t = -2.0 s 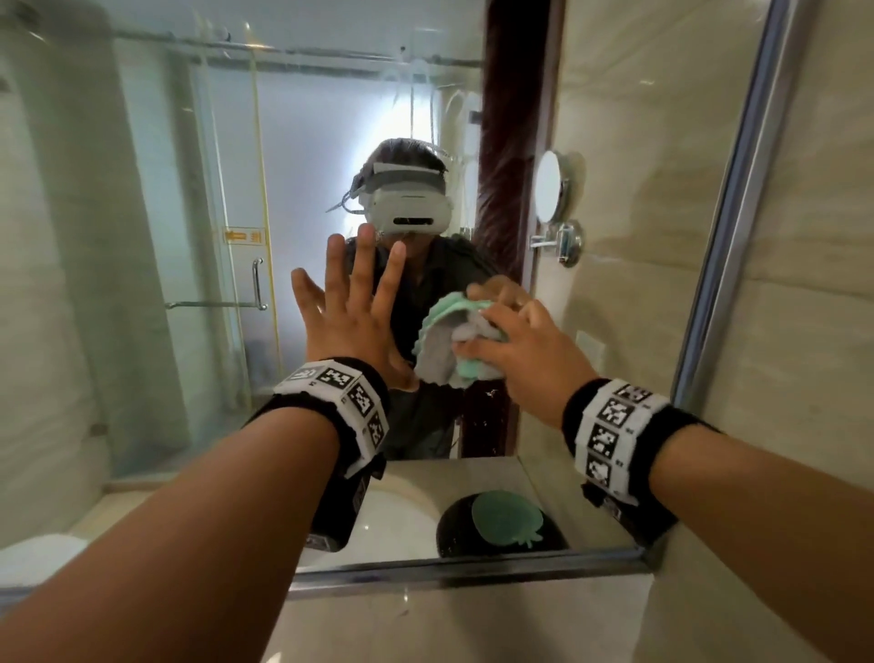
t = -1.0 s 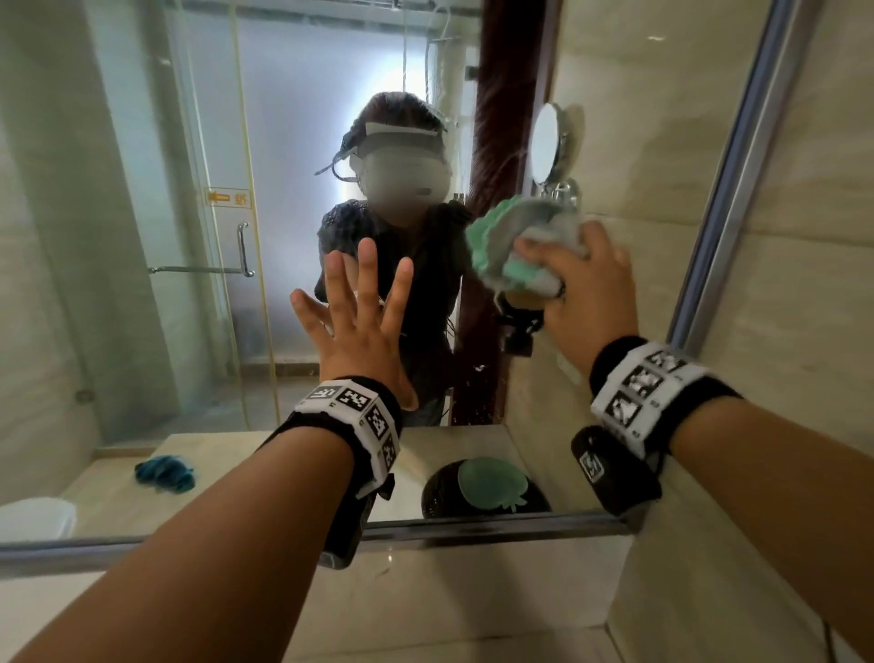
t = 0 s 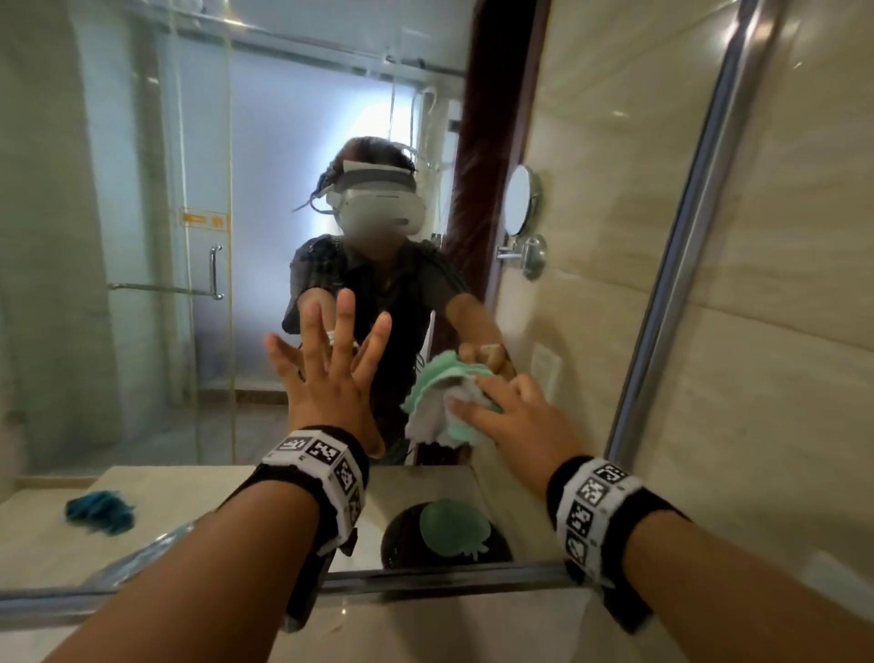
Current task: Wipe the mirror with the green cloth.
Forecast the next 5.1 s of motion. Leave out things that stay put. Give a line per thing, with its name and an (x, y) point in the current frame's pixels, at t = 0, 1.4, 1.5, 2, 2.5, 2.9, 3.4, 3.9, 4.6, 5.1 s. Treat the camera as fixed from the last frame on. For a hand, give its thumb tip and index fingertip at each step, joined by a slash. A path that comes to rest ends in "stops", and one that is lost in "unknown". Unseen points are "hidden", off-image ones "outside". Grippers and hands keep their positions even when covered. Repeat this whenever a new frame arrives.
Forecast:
green and grey cloth: (449, 407) (442, 459) (442, 467) (407, 425) (413, 429) (382, 567) (365, 539) (454, 453) (430, 532) (545, 378)
left hand: (400, 437)/(365, 308) (393, 463)/(384, 346) (392, 472)/(382, 357) (360, 508)/(355, 392) (359, 529)/(342, 419) (334, 552)/(334, 453) (345, 532)/(338, 456) (343, 554)/(343, 451) (416, 498)/(402, 390) (411, 511)/(402, 395)
right hand: (484, 418)/(447, 387) (452, 490)/(443, 449) (454, 509)/(440, 465) (400, 464)/(405, 432) (440, 456)/(417, 418) (406, 605)/(384, 570) (365, 563)/(357, 530) (475, 477)/(452, 449) (433, 555)/(432, 526) (541, 399)/(547, 371)

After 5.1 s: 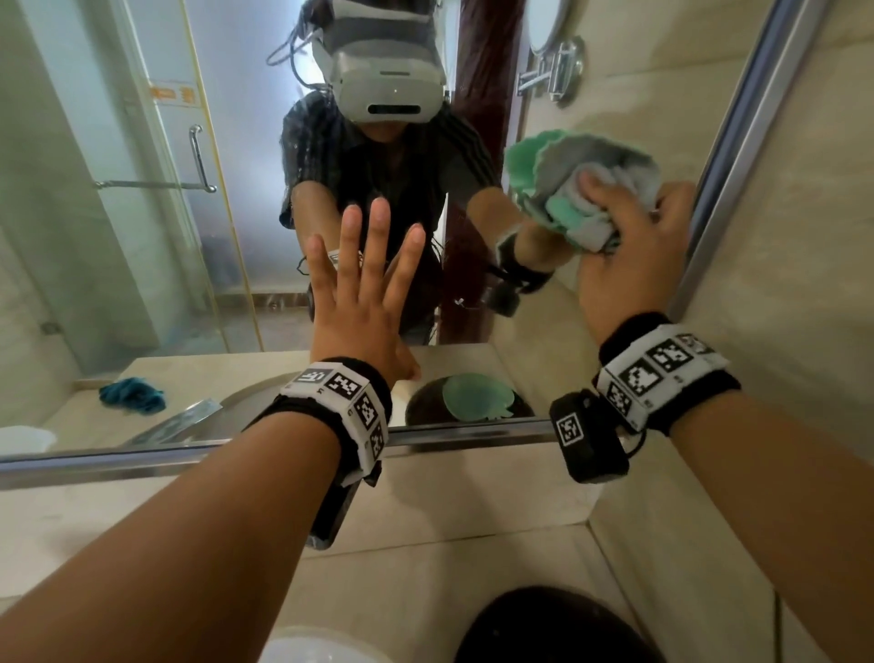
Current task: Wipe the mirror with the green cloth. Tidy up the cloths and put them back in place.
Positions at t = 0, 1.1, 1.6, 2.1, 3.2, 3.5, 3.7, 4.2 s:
green and grey cloth: (590, 191) (481, 419) (617, 282) (557, 407) outside outside outside outside
left hand: (428, 368)/(403, 225) (409, 410)/(406, 287) (416, 414)/(405, 290) (406, 406)/(413, 300) outside outside outside outside
right hand: (584, 220)/(592, 182) (505, 435)/(491, 416) (621, 318)/(621, 273) (575, 444)/(566, 414) outside/(376, 612) outside outside/(271, 643) outside/(311, 621)

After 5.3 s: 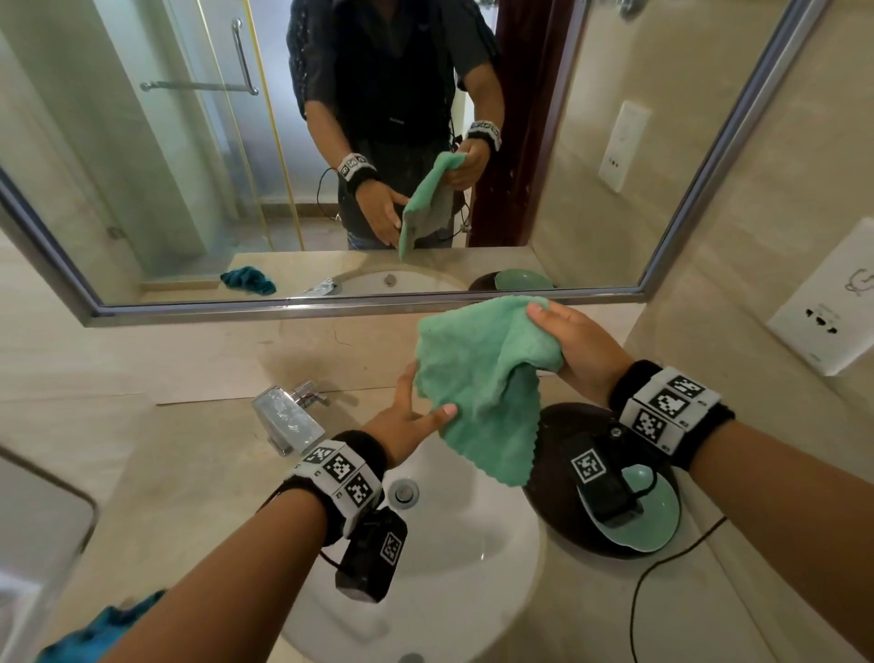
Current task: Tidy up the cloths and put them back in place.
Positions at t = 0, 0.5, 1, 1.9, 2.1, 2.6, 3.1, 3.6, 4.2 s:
green and grey cloth: (485, 376) (548, 367) (528, 392) (488, 420) (503, 423) (551, 412) (575, 390) (572, 418) (564, 434)
left hand: (459, 407)/(412, 358) (459, 408)/(449, 381) (429, 386)/(443, 360) (435, 375)/(428, 392) (484, 394)/(483, 404) (504, 391)/(510, 365) (544, 381)/(539, 374) (546, 433)/(540, 404) (319, 484)/(309, 454)
right hand: (526, 306)/(502, 309) (558, 311)/(536, 308) (576, 331)/(563, 337) (539, 375)/(540, 388) (519, 386)/(518, 397) (567, 407)/(551, 386) (588, 377)/(602, 365) (594, 430)/(587, 413) (434, 449)/(427, 435)

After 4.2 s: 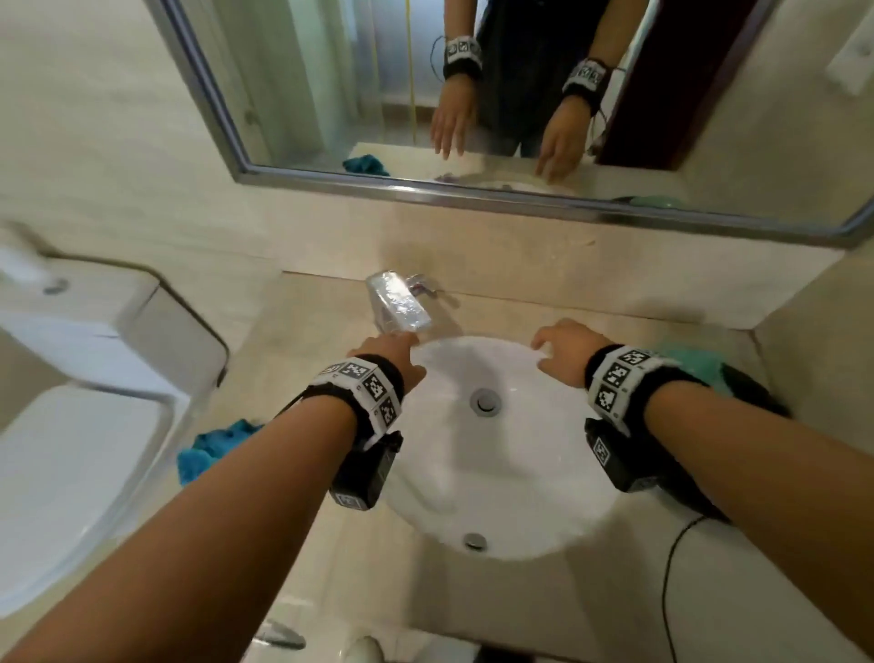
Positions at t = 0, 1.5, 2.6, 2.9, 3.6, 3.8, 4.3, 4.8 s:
dark teal cloth: (214, 450) (469, 356) (604, 369) (592, 370) (588, 355) (581, 356) (589, 380) (613, 422)
left hand: (418, 366)/(411, 338) (358, 374)/(353, 356) (623, 328)/(617, 327) (624, 311)/(648, 309) (622, 327)/(630, 313) (629, 318)/(617, 288) (601, 347)/(608, 320) (630, 380)/(623, 368)
right hand: (535, 361)/(528, 347) (453, 296)/(450, 299) (692, 328)/(704, 340) (628, 347)/(625, 331) (668, 299)/(667, 284) (629, 349)/(635, 295) (640, 350)/(631, 339) (669, 375)/(669, 376)

